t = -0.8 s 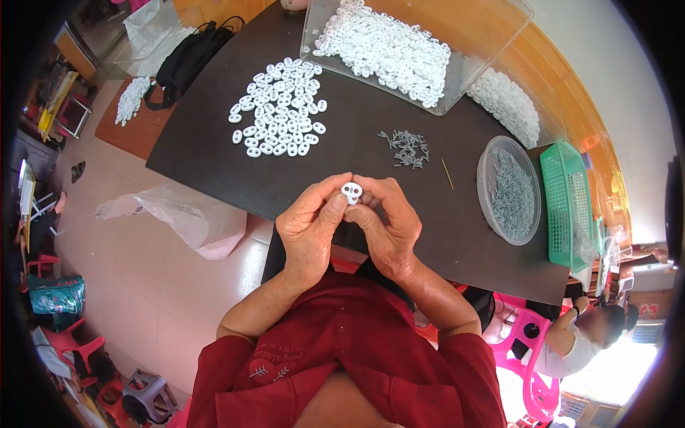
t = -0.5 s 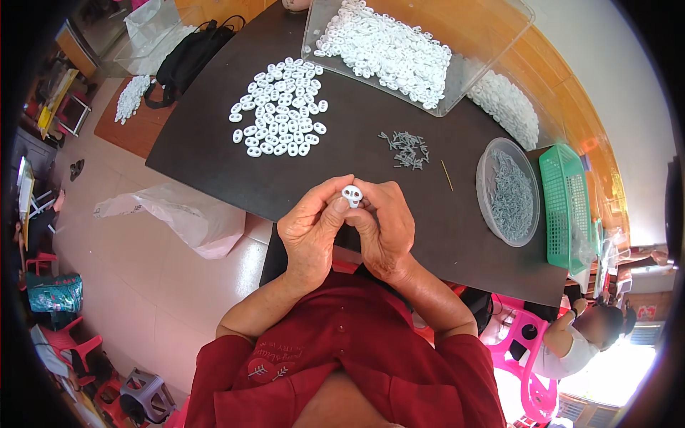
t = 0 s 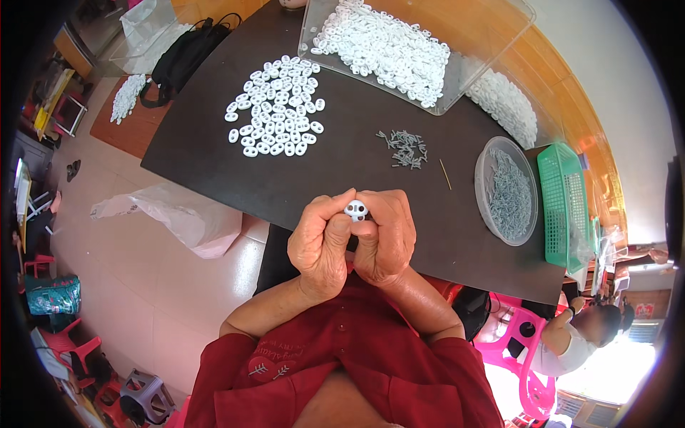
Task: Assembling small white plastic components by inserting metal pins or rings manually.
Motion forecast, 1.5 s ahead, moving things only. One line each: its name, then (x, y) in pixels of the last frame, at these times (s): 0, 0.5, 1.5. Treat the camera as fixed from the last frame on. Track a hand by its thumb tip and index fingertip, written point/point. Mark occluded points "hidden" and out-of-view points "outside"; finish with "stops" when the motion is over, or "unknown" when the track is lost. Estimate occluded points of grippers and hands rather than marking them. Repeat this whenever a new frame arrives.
small white plastic assembly: (356, 211) (357, 217) (493, 123)
left hand: (345, 216)/(350, 197) (350, 224)/(352, 203) (361, 209)/(361, 187)
right hand: (347, 216)/(362, 197) (352, 221)/(362, 204) (499, 129)/(498, 125)

